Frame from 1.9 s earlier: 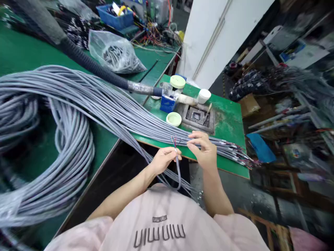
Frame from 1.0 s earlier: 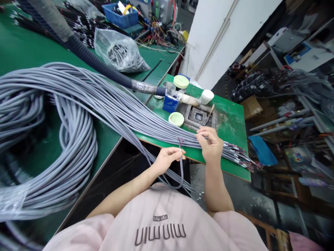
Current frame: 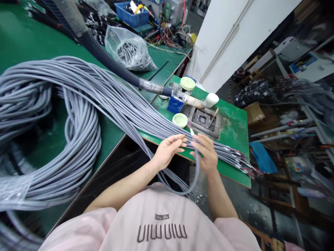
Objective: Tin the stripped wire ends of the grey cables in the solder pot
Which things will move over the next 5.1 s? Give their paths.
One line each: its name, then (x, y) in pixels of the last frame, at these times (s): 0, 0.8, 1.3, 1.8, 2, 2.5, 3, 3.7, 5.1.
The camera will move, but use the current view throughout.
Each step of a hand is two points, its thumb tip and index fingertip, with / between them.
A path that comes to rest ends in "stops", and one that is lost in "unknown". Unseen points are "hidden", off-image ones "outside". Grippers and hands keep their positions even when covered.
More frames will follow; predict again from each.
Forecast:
grey cable with stripped wire ends: (196, 178) (202, 158) (199, 153) (212, 149) (211, 145) (207, 143) (208, 177) (187, 181) (189, 182)
left hand: (183, 141)/(185, 137) (169, 141)/(169, 134) (168, 141)/(169, 134) (169, 140)/(169, 134) (169, 140)/(168, 134) (169, 140)/(168, 134) (181, 145)/(184, 142) (185, 153)/(185, 161) (186, 154)/(184, 157)
right hand: (190, 152)/(189, 144) (194, 112)/(190, 112) (186, 111)/(183, 113) (212, 107)/(208, 107) (215, 108)/(211, 108) (212, 109)/(209, 111) (202, 147)/(199, 141) (191, 173)/(185, 170) (184, 159)/(186, 161)

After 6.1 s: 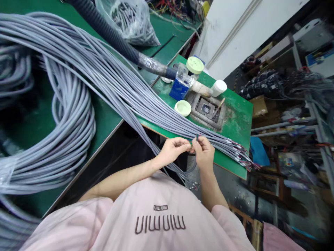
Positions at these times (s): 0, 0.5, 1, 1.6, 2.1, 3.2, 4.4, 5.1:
grey cable with stripped wire ends: (194, 168) (208, 155) (208, 148) (208, 147) (207, 161) (195, 171) (196, 167) (196, 167)
left hand: (193, 146)/(190, 147) (186, 131)/(187, 132) (186, 133)/(186, 133) (185, 133)/(186, 133) (186, 134)/(186, 133) (193, 142)/(189, 144) (194, 149)/(191, 149) (194, 145)/(191, 142)
right hand: (193, 140)/(192, 144) (215, 114)/(215, 119) (212, 109)/(212, 111) (211, 110)/(211, 111) (207, 127)/(205, 120) (187, 147)/(188, 132) (193, 142)/(193, 147) (192, 142)/(192, 147)

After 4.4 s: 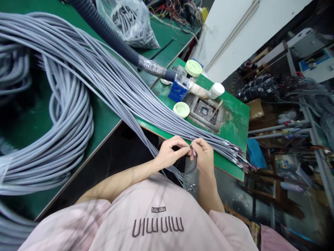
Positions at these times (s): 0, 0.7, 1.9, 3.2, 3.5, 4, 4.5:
grey cable with stripped wire ends: (194, 168) (194, 168) (192, 168) (205, 154) (200, 149) (199, 146) (204, 145)
left hand: (192, 150)/(189, 149) (192, 146)/(189, 143) (191, 141)/(187, 142) (174, 129)/(175, 122) stops
right hand: (191, 143)/(192, 148) (190, 143)/(190, 148) (191, 142)/(190, 146) (200, 112)/(201, 115) (187, 109)/(189, 111) (186, 110)/(184, 112) (194, 106)/(196, 109)

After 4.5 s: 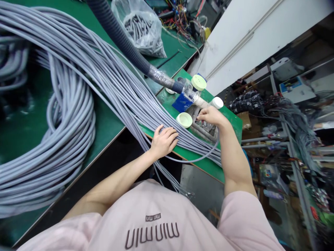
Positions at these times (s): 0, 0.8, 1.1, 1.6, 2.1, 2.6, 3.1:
grey cable with stripped wire ends: (205, 157) (205, 155) (205, 155) (210, 152) (208, 151) (214, 156) (213, 168)
right hand: (197, 118)/(198, 121) (208, 123)/(208, 124) (207, 123)/(207, 124) (212, 125)/(213, 126) (206, 125)/(209, 125) (215, 126)/(217, 128) (218, 145)/(218, 148)

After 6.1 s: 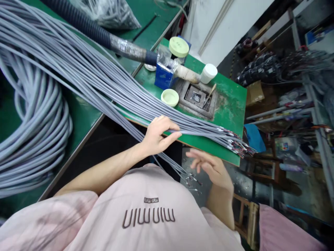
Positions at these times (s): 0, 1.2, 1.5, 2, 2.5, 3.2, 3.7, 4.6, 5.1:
grey cable with stripped wire ends: hidden (178, 165) (178, 166) (176, 166) (177, 166) (185, 171) (205, 177) (188, 143) (189, 141)
left hand: (182, 133)/(179, 132) (179, 138)/(175, 136) (175, 133)/(175, 131) (175, 131)/(173, 130) (177, 130)/(172, 132) (182, 146)/(181, 145) (184, 147)/(183, 145) (155, 118)/(157, 116) (154, 119)/(157, 115)
right hand: (200, 160)/(194, 149) (178, 148)/(173, 151) (177, 147)/(172, 149) (175, 146)/(171, 149) (175, 146)/(171, 149) (185, 142)/(178, 140) (188, 144)/(184, 144) (179, 93)/(179, 98) (176, 95)/(175, 98)

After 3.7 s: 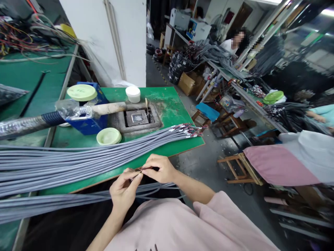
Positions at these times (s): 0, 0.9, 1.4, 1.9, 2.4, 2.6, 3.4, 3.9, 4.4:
grey cable with stripped wire ends: (175, 185) (151, 164) (154, 160) (159, 151) (160, 150) (161, 149) (160, 150) (153, 159) (145, 184)
left hand: (142, 175)/(140, 175) (101, 169)/(103, 165) (102, 170)/(103, 165) (102, 169)/(103, 165) (102, 169)/(102, 165) (102, 169)/(103, 165) (103, 169)/(104, 165) (104, 169)/(105, 164) (111, 173)/(108, 166)
right hand: (142, 172)/(141, 173) (110, 131)/(114, 134) (113, 132)/(115, 134) (138, 115)/(140, 117) (141, 114)/(143, 116) (141, 115)/(142, 116) (141, 115)/(142, 117) (133, 124)/(138, 126) (123, 151)/(128, 154)

